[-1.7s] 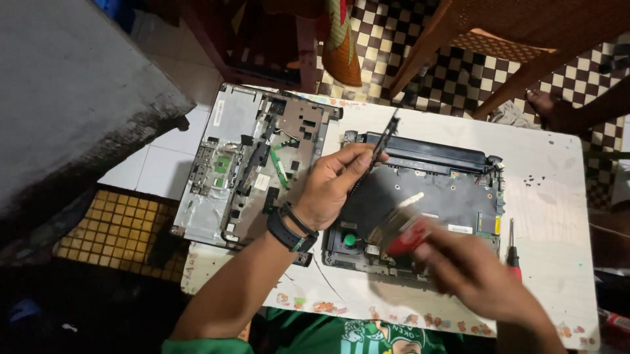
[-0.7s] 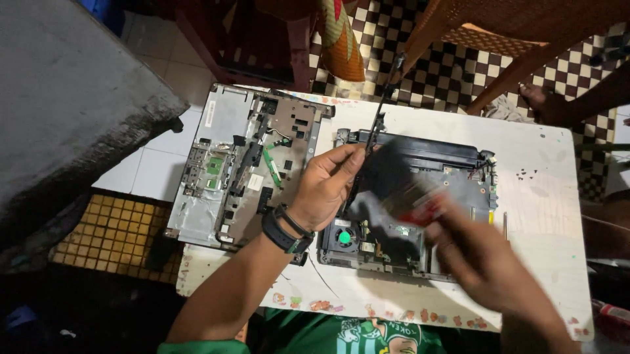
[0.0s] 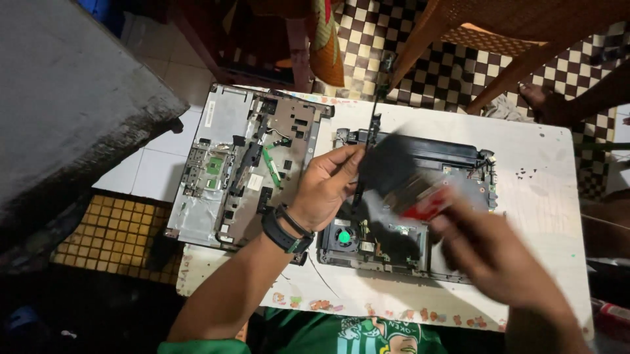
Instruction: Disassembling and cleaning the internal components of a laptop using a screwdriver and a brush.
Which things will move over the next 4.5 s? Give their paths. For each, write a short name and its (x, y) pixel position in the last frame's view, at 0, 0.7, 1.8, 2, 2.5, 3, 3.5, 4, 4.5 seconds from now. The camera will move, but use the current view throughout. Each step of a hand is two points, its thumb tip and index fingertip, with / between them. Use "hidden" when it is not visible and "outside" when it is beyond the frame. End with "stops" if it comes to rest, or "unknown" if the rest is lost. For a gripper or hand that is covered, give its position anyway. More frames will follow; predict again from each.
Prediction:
wide paintbrush with red handle: (411, 189) (454, 159) (442, 179) (419, 198) (441, 181) (509, 141) (536, 127) (439, 197) (448, 176)
long thin black laptop trim strip: (372, 136) (372, 140) (387, 144) (393, 141) (392, 144) (393, 151) (397, 153) (410, 155) (390, 163)
left hand: (359, 159)/(376, 151) (360, 160)/(377, 154) (365, 166)/(381, 159) (367, 168)/(382, 161) (368, 168)/(384, 164) (372, 170)/(388, 168) (374, 173)/(388, 169) (380, 184)/(385, 167) (380, 186)/(382, 170)
right hand: (434, 232)/(415, 209) (475, 204)/(465, 161) (475, 216)/(452, 194) (454, 231)/(425, 205) (473, 220)/(455, 177) (528, 185)/(512, 157) (544, 173)/(526, 157) (470, 244)/(461, 203) (466, 222)/(459, 187)

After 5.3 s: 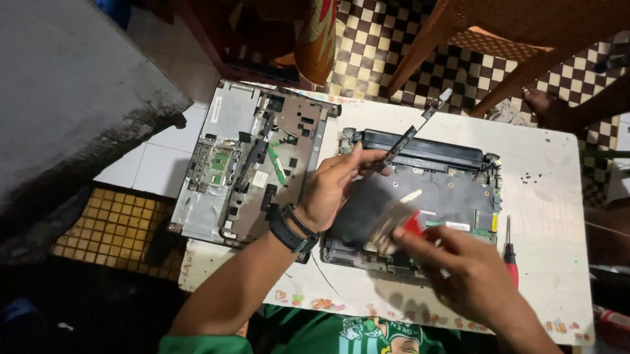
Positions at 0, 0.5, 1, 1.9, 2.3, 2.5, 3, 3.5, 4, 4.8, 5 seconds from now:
wide paintbrush with red handle: (391, 223) (398, 211) (412, 199) (475, 164) (442, 194) (532, 148) (459, 172) (455, 165) (413, 192) (465, 192) (413, 209)
long thin black laptop trim strip: (398, 148) (392, 147) (405, 147) (412, 154) (432, 140) (419, 149) (403, 164) (402, 158) (387, 142) (395, 143) (388, 144)
left hand: (356, 147)/(388, 154) (343, 145)/(383, 152) (373, 164)/(386, 149) (384, 181)/(398, 156) (387, 183)/(398, 155) (385, 181)/(397, 157) (386, 183)/(398, 165) (380, 180)/(397, 162) (333, 142)/(383, 144) (371, 165)/(387, 154) (368, 158)/(382, 177)
right hand: (423, 260)/(397, 235) (433, 251)/(406, 222) (437, 237)/(421, 208) (488, 210)/(490, 176) (468, 230)/(464, 198) (524, 193)/(543, 161) (484, 215)/(479, 185) (458, 204)/(483, 167) (436, 228)/(433, 193) (465, 231)/(488, 193) (433, 246)/(432, 214)

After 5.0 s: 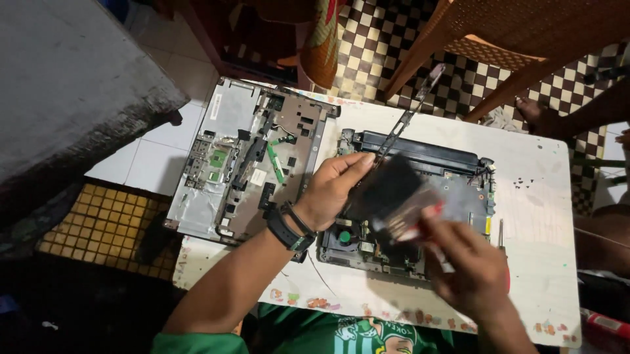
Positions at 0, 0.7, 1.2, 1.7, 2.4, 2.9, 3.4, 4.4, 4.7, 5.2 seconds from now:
wide paintbrush with red handle: (411, 208) (425, 197) (510, 144) (459, 168) (460, 174) (457, 171) (426, 198) (400, 210) (390, 218) (435, 189)
long thin black laptop trim strip: (389, 144) (417, 143) (414, 165) (402, 170) (401, 158) (405, 160) (399, 151) (379, 141) stops
left hand: (368, 157)/(382, 176) (377, 177)/(399, 182) (382, 183)/(405, 170) (392, 187)/(405, 197) (387, 181)/(378, 201) (388, 182)/(382, 208) (380, 174)/(395, 183) (365, 152)/(386, 147) (362, 155)/(383, 159) (365, 160)/(386, 168)
right hand: (430, 246)/(430, 214) (444, 233)/(446, 203) (506, 181)/(519, 152) (468, 204)/(475, 169) (468, 215)/(474, 178) (473, 219)/(479, 176) (447, 238)/(442, 201) (427, 250)/(416, 214) (421, 255)/(406, 233) (448, 244)/(454, 195)

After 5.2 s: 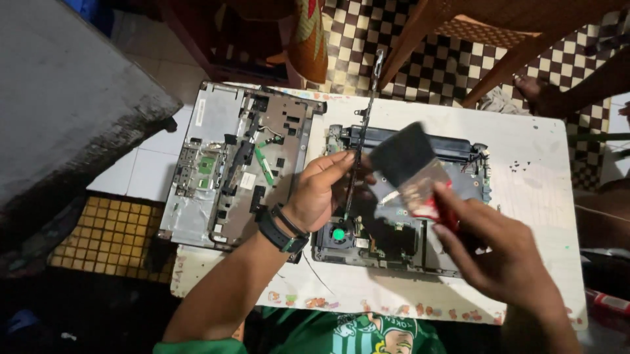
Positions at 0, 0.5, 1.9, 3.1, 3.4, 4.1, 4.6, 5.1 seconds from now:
wide paintbrush with red handle: (422, 183) (469, 157) (447, 179) (512, 142) (472, 151) (426, 182) (426, 182) (379, 213)
long thin black laptop trim strip: (362, 138) (380, 141) (393, 161) (399, 148) (400, 148) (392, 144) (392, 146) (381, 140)
left hand: (350, 158)/(372, 164) (361, 162)/(387, 159) (370, 173)/(383, 183) (371, 173)/(371, 162) (371, 175)/(372, 164) (369, 175)/(373, 150) (376, 182)/(376, 148) (361, 162)/(370, 145)
right hand: (439, 237)/(441, 188) (479, 196)/(488, 162) (468, 215)/(469, 186) (513, 180)/(527, 152) (481, 198)/(494, 159) (442, 229)/(445, 189) (443, 230)/(442, 190) (408, 266)/(392, 223)

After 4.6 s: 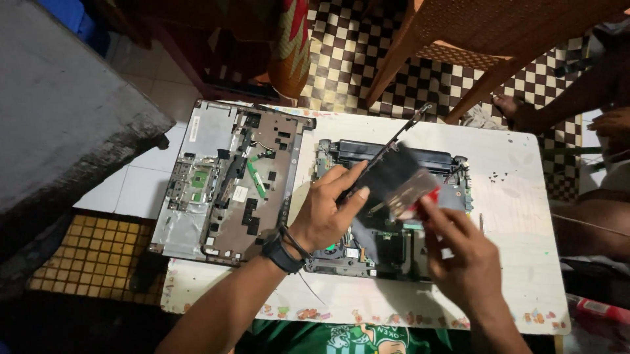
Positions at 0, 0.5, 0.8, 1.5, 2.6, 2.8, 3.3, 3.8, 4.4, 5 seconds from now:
wide paintbrush with red handle: (411, 192) (368, 223) (360, 245) (448, 180) (375, 242) (380, 235) (426, 192) (440, 183) (495, 148) (406, 203)
long thin black laptop trim strip: (378, 157) (368, 152) (363, 146) (389, 158) (371, 148) (378, 156) (375, 152) (382, 161) (388, 161) (386, 152)
left hand: (364, 191)/(363, 160) (349, 173)/(358, 157) (344, 170)/(353, 154) (358, 184)/(370, 170) (346, 170)/(356, 164) (352, 174)/(362, 175) (352, 176)/(363, 177) (355, 179)/(367, 182) (356, 181)/(370, 183) (358, 181)/(367, 187)
right hand: (429, 238)/(426, 199) (397, 274)/(381, 231) (389, 285)/(373, 248) (462, 226)/(473, 189) (407, 277)/(390, 241) (414, 266)/(395, 233) (442, 237)/(446, 200) (453, 226)/(455, 195) (506, 195)/(508, 162) (429, 240)/(422, 210)

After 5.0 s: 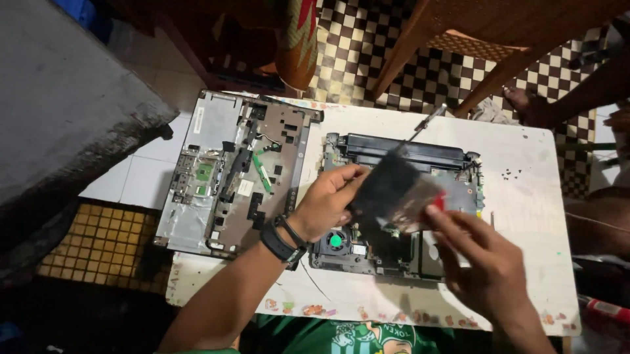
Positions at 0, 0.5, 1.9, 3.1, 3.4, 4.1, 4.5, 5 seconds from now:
wide paintbrush with red handle: (415, 204) (446, 175) (382, 221) (465, 157) (442, 180) (411, 194) (417, 192) (432, 181)
long thin black laptop trim strip: (396, 150) (387, 156) (361, 142) (393, 152) (391, 152) (385, 145) (389, 147) (384, 152)
left hand: (366, 180)/(375, 187) (363, 175)/(377, 181) (351, 164)/(371, 161) (365, 176)/(372, 205) (365, 176)/(367, 207) (357, 171)/(373, 189) (361, 175)/(373, 191) (359, 169)/(364, 205)
right hand: (438, 241)/(432, 211) (460, 214)/(462, 186) (416, 263)/(394, 225) (497, 207)/(486, 164) (466, 227)/(459, 187) (440, 233)/(429, 199) (449, 235)/(436, 192) (456, 224)/(451, 190)

